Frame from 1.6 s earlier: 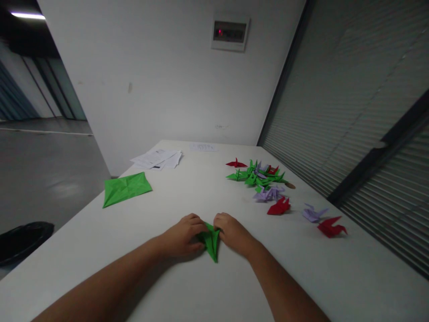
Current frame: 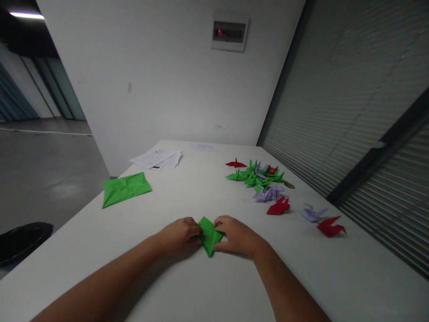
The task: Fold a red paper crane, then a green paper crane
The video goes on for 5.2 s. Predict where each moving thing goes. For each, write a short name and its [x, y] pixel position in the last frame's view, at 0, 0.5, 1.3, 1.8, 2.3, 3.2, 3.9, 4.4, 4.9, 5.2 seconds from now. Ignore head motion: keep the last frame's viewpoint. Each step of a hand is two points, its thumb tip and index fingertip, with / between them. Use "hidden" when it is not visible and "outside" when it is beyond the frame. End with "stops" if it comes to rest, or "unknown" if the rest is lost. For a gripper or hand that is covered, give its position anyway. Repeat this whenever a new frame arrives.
left hand: [200, 241]/[198, 243] [197, 243]/[202, 234] [192, 230]/[201, 221] [193, 230]/[201, 219] [194, 228]/[200, 218] [193, 228]/[199, 216] [193, 228]/[198, 219] [197, 230]/[200, 220] stops
right hand: [214, 250]/[214, 238] [218, 238]/[214, 235] [215, 231]/[210, 230] [213, 230]/[205, 219] [211, 230]/[206, 218] [214, 229]/[210, 217] [221, 238]/[209, 228] [215, 241]/[210, 233] [218, 236]/[209, 228] [216, 229]/[213, 225]

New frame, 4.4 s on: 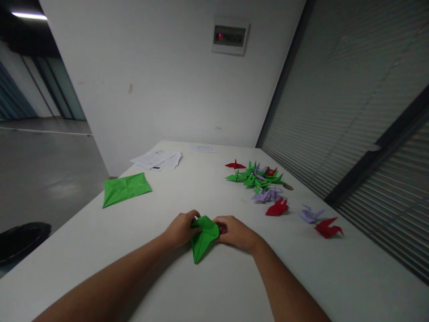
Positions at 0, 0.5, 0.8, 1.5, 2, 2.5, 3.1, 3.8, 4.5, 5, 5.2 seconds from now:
green origami paper: [204, 236] [205, 237] [208, 237] [208, 235] [208, 233] [210, 236] [209, 234] [201, 237] [206, 234] [209, 225] [211, 225]
left hand: [197, 230]/[200, 220] [194, 230]/[199, 223] [196, 231]/[201, 223] [197, 230]/[199, 225] [197, 229]/[198, 219] [196, 229]/[200, 220] [197, 230]/[198, 223] [193, 230]/[202, 214] [198, 230]/[202, 227] [199, 241]/[201, 246] [199, 241]/[206, 238]
right hand: [215, 241]/[210, 233] [218, 235]/[210, 228] [216, 230]/[212, 225] [216, 226]/[213, 216] [215, 225]/[215, 227] [220, 226]/[212, 226] [214, 226]/[214, 222] [222, 243]/[204, 230] [218, 243]/[214, 242] [221, 241]/[218, 237] [218, 237]/[219, 237]

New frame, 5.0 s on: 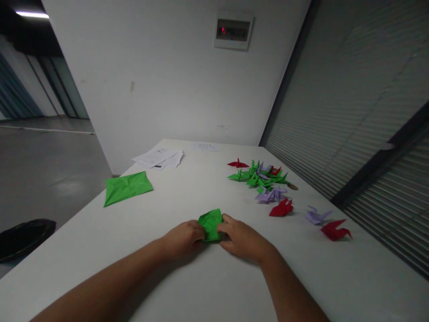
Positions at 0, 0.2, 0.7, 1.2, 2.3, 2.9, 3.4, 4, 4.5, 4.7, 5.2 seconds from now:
left hand: [200, 243]/[202, 248] [200, 243]/[207, 240] [202, 244]/[209, 249] [202, 248]/[201, 255] [208, 256]/[215, 245] [217, 267]/[220, 243] [217, 268]/[221, 245] [216, 266]/[225, 252] [217, 267]/[226, 252] [215, 269]/[225, 252] [215, 270]/[225, 252]
right hand: [224, 243]/[220, 239] [220, 239]/[221, 239] [218, 233]/[222, 237] [216, 230]/[220, 230] [225, 234]/[224, 236] [227, 234]/[225, 234] [226, 230]/[226, 229] [230, 223]/[228, 212] [229, 220]/[229, 213] [227, 220]/[229, 211] [223, 222]/[227, 234]

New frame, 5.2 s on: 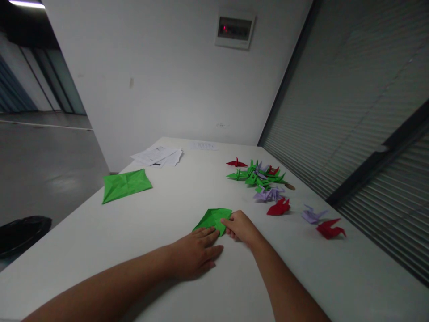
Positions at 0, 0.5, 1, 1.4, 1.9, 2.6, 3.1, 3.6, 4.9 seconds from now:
green origami paper: [214, 221] [214, 221] [214, 220] [215, 221] [214, 221] [209, 226] [208, 227] stops
left hand: [214, 266]/[223, 249] [214, 266]/[224, 249] [214, 266]/[224, 248] [214, 267]/[224, 250] [213, 267]/[225, 249] [215, 279]/[222, 277] [191, 222]/[198, 215] [196, 224]/[200, 221] [202, 223]/[200, 220]
right hand: [221, 220]/[226, 231] [228, 210]/[231, 224] [220, 231]/[225, 236] [224, 231]/[226, 236] [223, 231]/[226, 235] [219, 225]/[221, 224] [218, 226]/[221, 225] [212, 234]/[202, 229] [213, 237]/[201, 228]

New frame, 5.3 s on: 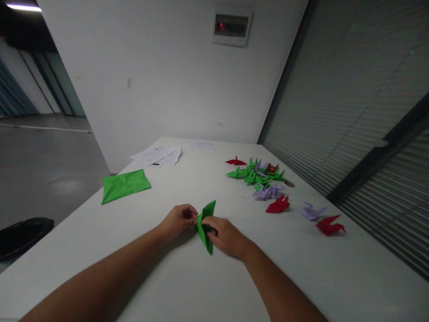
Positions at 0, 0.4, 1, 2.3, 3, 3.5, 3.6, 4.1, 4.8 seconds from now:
left hand: [200, 223]/[196, 217] [200, 221]/[195, 216] [204, 221]/[198, 217] [199, 224]/[196, 215] [197, 226]/[196, 214] [195, 226]/[195, 215] [195, 225]/[195, 216] [197, 224]/[197, 213] [202, 230]/[206, 219]
right hand: [210, 235]/[198, 226] [203, 230]/[204, 220] [202, 219]/[203, 225] [207, 234]/[209, 235] [208, 240]/[210, 232] [211, 236]/[217, 231] [212, 235]/[218, 233] [210, 229]/[213, 226] [202, 223]/[206, 230]

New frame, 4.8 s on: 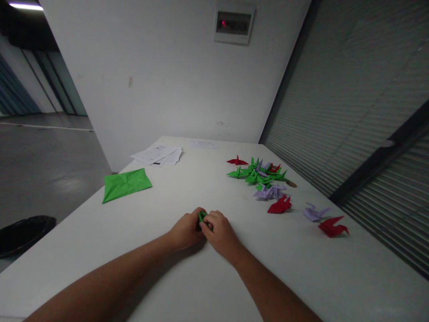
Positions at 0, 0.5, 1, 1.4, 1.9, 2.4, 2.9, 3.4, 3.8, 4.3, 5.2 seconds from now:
left hand: [203, 231]/[207, 220] [204, 229]/[210, 229] [201, 222]/[201, 227] [193, 219]/[194, 219] [191, 209]/[187, 208] [195, 227]/[205, 226] [190, 224]/[199, 213] [185, 213]/[193, 205] [187, 219]/[193, 211] [192, 218]/[190, 191] [200, 222]/[196, 200]
right hand: [203, 224]/[206, 231] [205, 223]/[210, 222] [211, 222]/[209, 220] [204, 237]/[195, 228] [199, 251]/[191, 236] [199, 251]/[192, 240] [203, 258]/[197, 248] [205, 259]/[200, 255] [205, 255]/[199, 251] [212, 218]/[211, 207] [207, 218]/[211, 215]

